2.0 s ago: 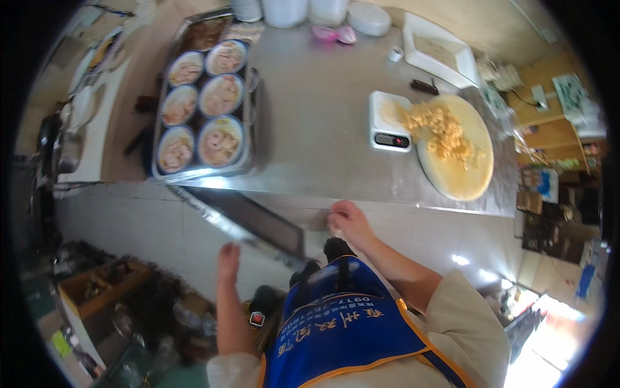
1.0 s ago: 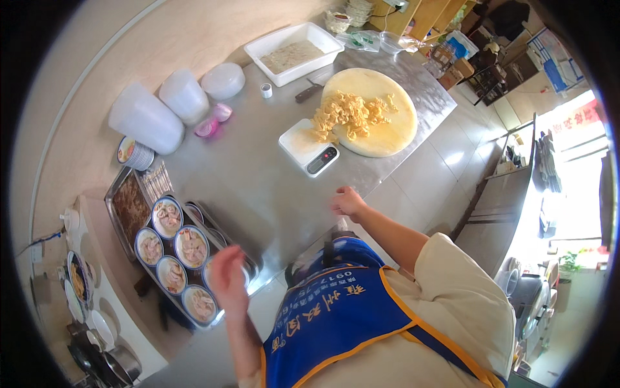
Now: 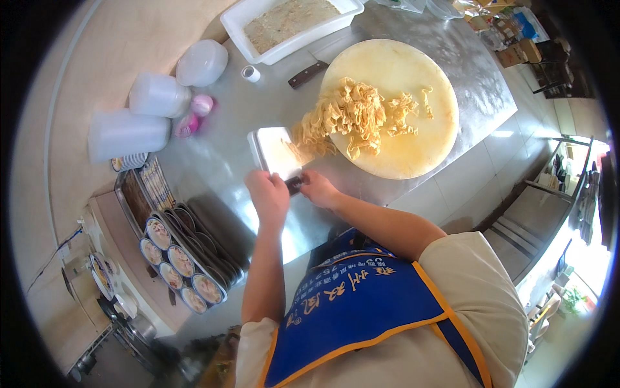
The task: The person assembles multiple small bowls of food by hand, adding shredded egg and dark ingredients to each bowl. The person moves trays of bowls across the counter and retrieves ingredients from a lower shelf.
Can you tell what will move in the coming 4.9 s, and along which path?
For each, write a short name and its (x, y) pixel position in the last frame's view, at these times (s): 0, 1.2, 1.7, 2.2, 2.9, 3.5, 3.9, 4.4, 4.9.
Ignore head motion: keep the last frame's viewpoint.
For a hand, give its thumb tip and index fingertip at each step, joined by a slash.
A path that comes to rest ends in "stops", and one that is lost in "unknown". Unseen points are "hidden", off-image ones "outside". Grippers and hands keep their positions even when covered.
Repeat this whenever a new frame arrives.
white digital kitchen scale: (277, 158) (202, 167) (202, 167) (202, 167) (202, 167) (202, 167) (202, 167) (202, 167) (182, 163)
round yellowish cutting board: (389, 110) (389, 110) (389, 110) (389, 110) (389, 110) (388, 107) (432, 81) stops
large pile of shredded egg: (353, 116) (360, 107) (378, 108) (371, 114) (390, 102) (437, 76) stops
left hand: (275, 177)/(267, 178) (317, 141)/(309, 136) (381, 128)/(363, 104) (354, 111)/(323, 96) (384, 145)/(356, 115) (344, 125)/(324, 127) (391, 87)/(391, 92) (226, 234)/(218, 224) (184, 304)/(183, 301)
right hand: (303, 187)/(302, 173) (316, 142)/(314, 137) (379, 112)/(368, 102) (388, 124)/(384, 82) (406, 111)/(419, 86) (451, 146)/(445, 148) (492, 124)/(481, 124) (300, 174)/(300, 155) (210, 175)/(212, 152)

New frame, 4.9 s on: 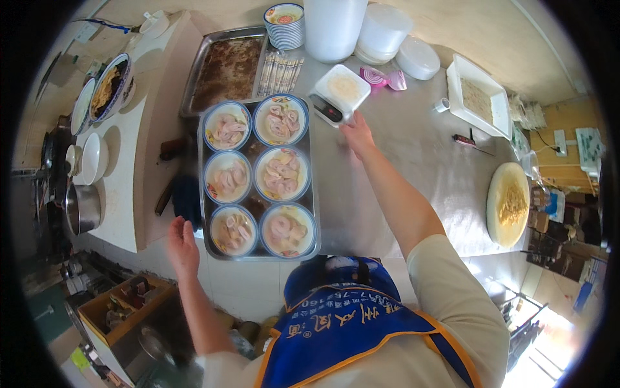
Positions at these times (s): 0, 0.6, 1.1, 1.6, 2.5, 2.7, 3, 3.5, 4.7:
metal tray of six bowls: (257, 176) (278, 172) (422, 191) (459, 197) (465, 199) stops
metal tray of six bowls: hidden hidden (267, 180) (267, 180) (274, 179) (332, 178) (395, 185) (408, 188) (414, 190)
left hand: (185, 224)/(181, 218) (201, 198)/(205, 199) (367, 196)/(362, 201) (425, 216)/(421, 205) (208, 193)/(220, 194) (258, 192)/(260, 189) (340, 180)/(339, 183) (359, 195)/(355, 197) (193, 200)/(200, 200)
right hand: (341, 128)/(353, 114) (337, 163)/(332, 162) (456, 195)/(450, 193) (473, 203)/(479, 199) (326, 192)/(325, 181) (379, 202)/(378, 191) (421, 211)/(421, 208) (421, 213)/(429, 196) (288, 195)/(288, 193)

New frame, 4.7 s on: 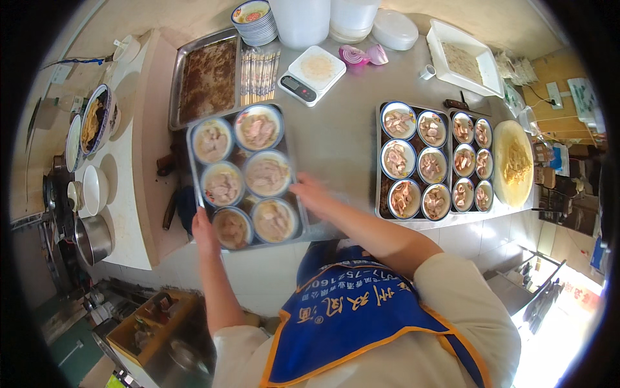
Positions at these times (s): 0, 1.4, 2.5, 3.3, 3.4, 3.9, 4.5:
metal tray of six bowls: (246, 178) (330, 163) stops
large blue-rimmed bowl of black fungus: (96, 119) (96, 119) (349, 66) (401, 73) (410, 73) stops
handful of shredded egg: (91, 123) (91, 123) (91, 123) (91, 123) (401, 64) (396, 68) (385, 49)
left hand: (199, 208)/(207, 207) (120, 164)/(127, 163) (313, 87)/(319, 82) (382, 83)/(368, 67) (395, 78)/(394, 50) (389, 79)/(396, 59) (389, 47)/(387, 42)
right hand: (290, 186)/(291, 184) (363, 194)/(361, 187) (399, 195)/(395, 187) (440, 179)/(436, 174) (441, 176)/(438, 170) (438, 180)/(436, 173) (440, 170)/(437, 164)

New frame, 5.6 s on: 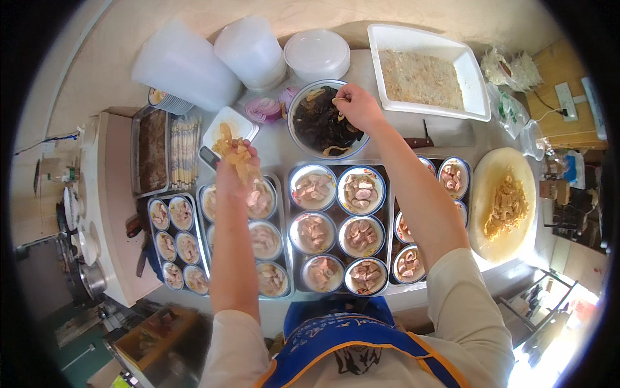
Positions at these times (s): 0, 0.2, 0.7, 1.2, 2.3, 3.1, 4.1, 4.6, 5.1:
handful of shredded egg: (234, 155) (239, 154) (235, 168) (224, 178) (225, 184) (214, 189) (175, 272) (148, 272) (145, 269)
left hand: (235, 147)/(237, 141) (240, 148)/(241, 140) (242, 161)/(240, 154) (234, 172)/(233, 164) (234, 176)/(232, 171) (224, 181)/(221, 175) (185, 267)/(180, 265) (165, 268)/(162, 260) (164, 264)/(161, 259)
right hand: (337, 103)/(339, 101) (346, 92)/(345, 90) (339, 100)/(349, 98) (326, 101)/(331, 92) (346, 152)/(338, 149) (281, 135)/(290, 131) (190, 185)/(195, 179) (166, 203)/(176, 196) (182, 201)/(193, 201)

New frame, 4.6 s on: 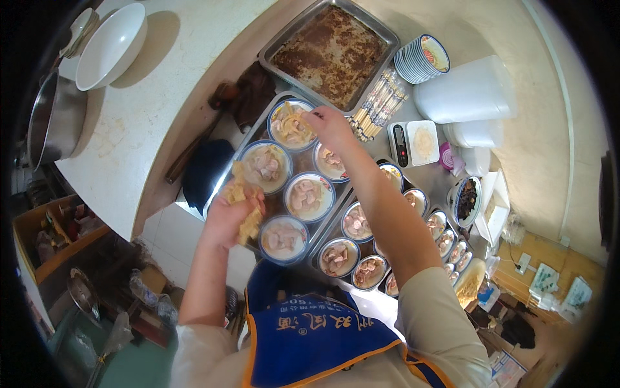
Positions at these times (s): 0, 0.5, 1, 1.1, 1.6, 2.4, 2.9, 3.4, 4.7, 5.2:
handful of shredded egg: (244, 202) (244, 196) (249, 200) (250, 200) (252, 200) (255, 203) (247, 208) (248, 207) (214, 246) (218, 249)
left hand: (257, 204)/(254, 188) (256, 196)/(252, 185) (262, 196)/(258, 187) (263, 196)/(259, 187) (265, 196)/(261, 187) (266, 198)/(267, 187) (258, 204)/(258, 193) (259, 203)/(262, 190) (221, 240)/(220, 232) (226, 238)/(221, 231)
right hand: (303, 117)/(310, 119) (343, 144)/(341, 150) (342, 151)/(350, 154) (342, 149)/(346, 157) (351, 144)/(345, 148) (289, 164)/(293, 149) (275, 166)/(275, 162) (250, 193)/(254, 176) (245, 203)/(246, 199) (261, 215)/(266, 211)

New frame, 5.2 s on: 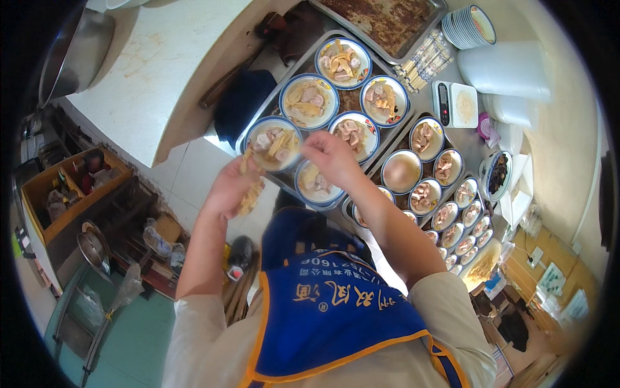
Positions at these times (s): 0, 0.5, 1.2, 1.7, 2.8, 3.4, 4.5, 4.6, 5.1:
handful of shredded egg: (250, 186) (295, 184) (294, 188) (343, 162) (309, 131) (346, 143) (415, 175) (422, 178) (440, 170)
left hand: (260, 175)/(255, 167) (304, 167)/(300, 161) (296, 168)/(292, 164) (343, 137)/(341, 137) (314, 118)/(305, 116) (353, 134)/(349, 128) (417, 179)/(421, 160) (422, 183)/(426, 163) (436, 177)/(438, 170)
right hand: (301, 152)/(305, 149) (309, 178)/(311, 172) (344, 177)/(348, 160) (357, 161)/(354, 146) (369, 145)/(368, 134) (365, 144)/(361, 138) (426, 179)/(425, 167) (432, 183)/(430, 174) (454, 178)/(449, 175)

